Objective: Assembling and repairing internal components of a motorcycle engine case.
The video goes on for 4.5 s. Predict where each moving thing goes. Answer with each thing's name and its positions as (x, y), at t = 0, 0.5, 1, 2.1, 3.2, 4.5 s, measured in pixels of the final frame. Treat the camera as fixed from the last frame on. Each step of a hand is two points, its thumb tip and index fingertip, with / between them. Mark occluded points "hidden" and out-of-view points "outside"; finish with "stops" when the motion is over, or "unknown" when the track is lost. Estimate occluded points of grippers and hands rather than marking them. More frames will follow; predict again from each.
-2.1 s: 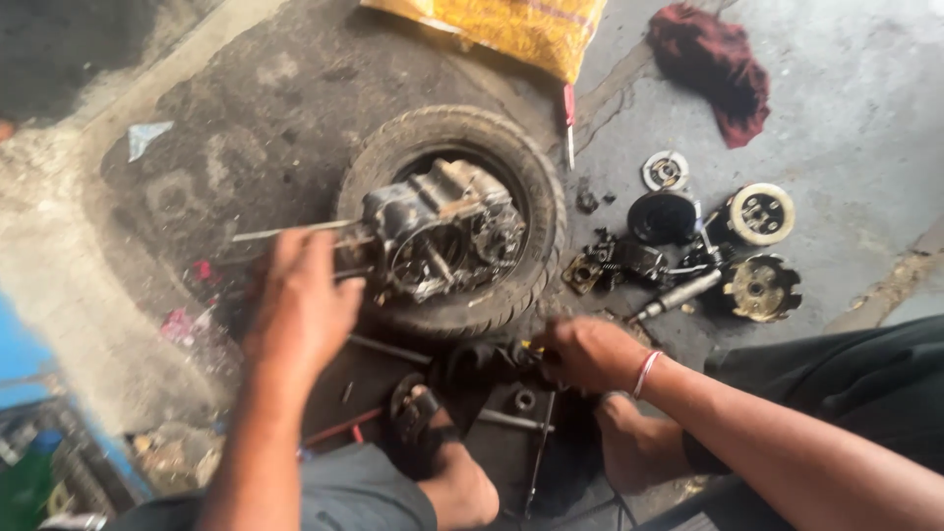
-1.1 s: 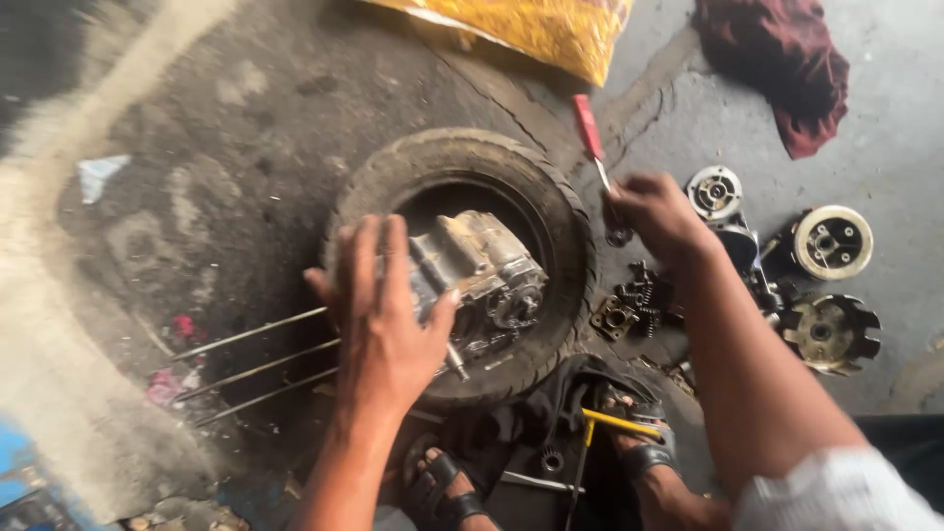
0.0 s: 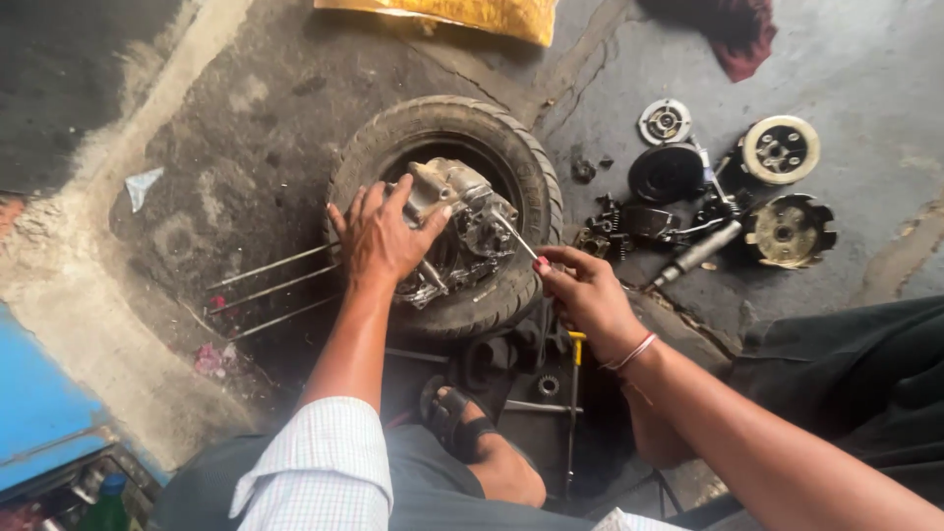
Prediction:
red-handled screwdriver: (529, 251) (542, 244) (545, 233) (540, 228) (517, 173) (518, 170)
right hand: (547, 272)/(535, 261) (550, 266)/(541, 243) (550, 251)/(545, 235) (541, 237)/(535, 229) (528, 171)/(512, 172) (542, 157)/(515, 162)

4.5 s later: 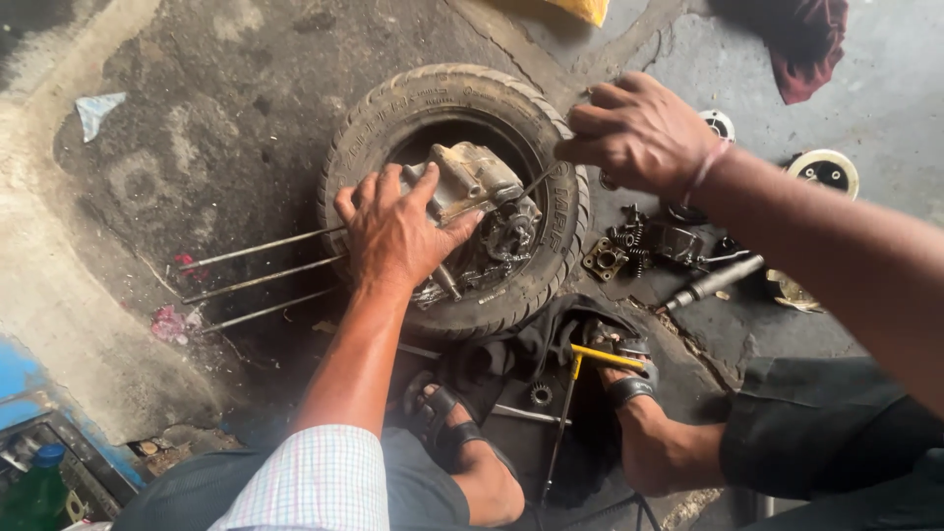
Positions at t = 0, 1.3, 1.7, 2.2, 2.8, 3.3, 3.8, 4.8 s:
red-handled screwdriver: (561, 162) (602, 252) (532, 273) (503, 297) (501, 295) (662, 262) (641, 287) hidden
yellow T-handle socket wrench: (568, 398) (568, 398) (568, 398) (568, 398) (568, 398) (568, 398) (571, 383) (687, 511)
metal engine case with long studs: (462, 220) (453, 226) (454, 225) (440, 221) (456, 217) (452, 227) (453, 235) (456, 253)
left hand: (478, 219)/(432, 163) (477, 216)/(428, 163) (479, 212)/(426, 160) (476, 207)/(425, 160) (480, 209)/(427, 160) (480, 199)/(432, 156) unknown
right hand: (590, 151)/(559, 152) (589, 277)/(602, 263) (507, 297)/(524, 275) (506, 305)/(491, 271) (512, 297)/(499, 266) (674, 272)/(679, 272) (577, 340)/(578, 310) (712, 455)/(681, 427)

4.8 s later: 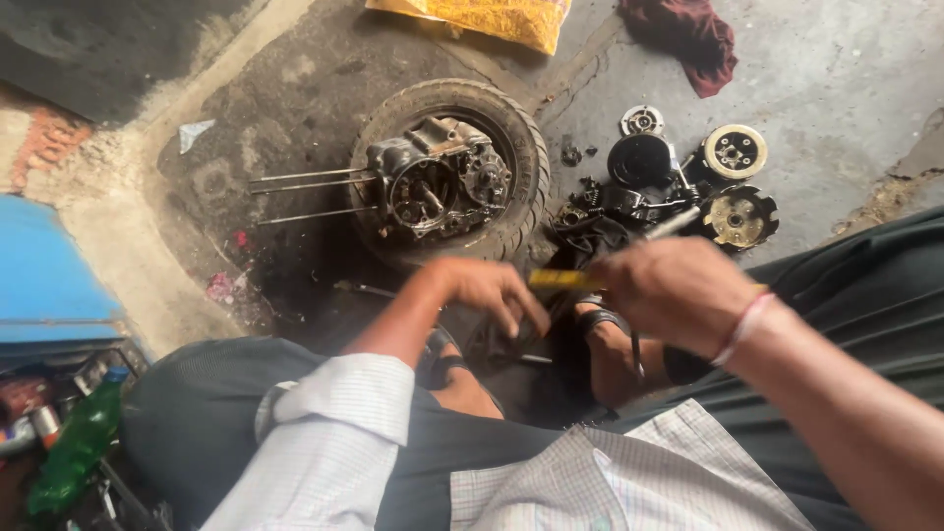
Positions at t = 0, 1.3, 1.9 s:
yellow T-handle socket wrench: (575, 288) (558, 208) (553, 210)
left hand: (511, 337)/(546, 326) (552, 217)/(541, 195) (556, 201)/(541, 199)
right hand: (612, 291)/(595, 285) (595, 233)/(584, 238) (573, 242)/(570, 226)

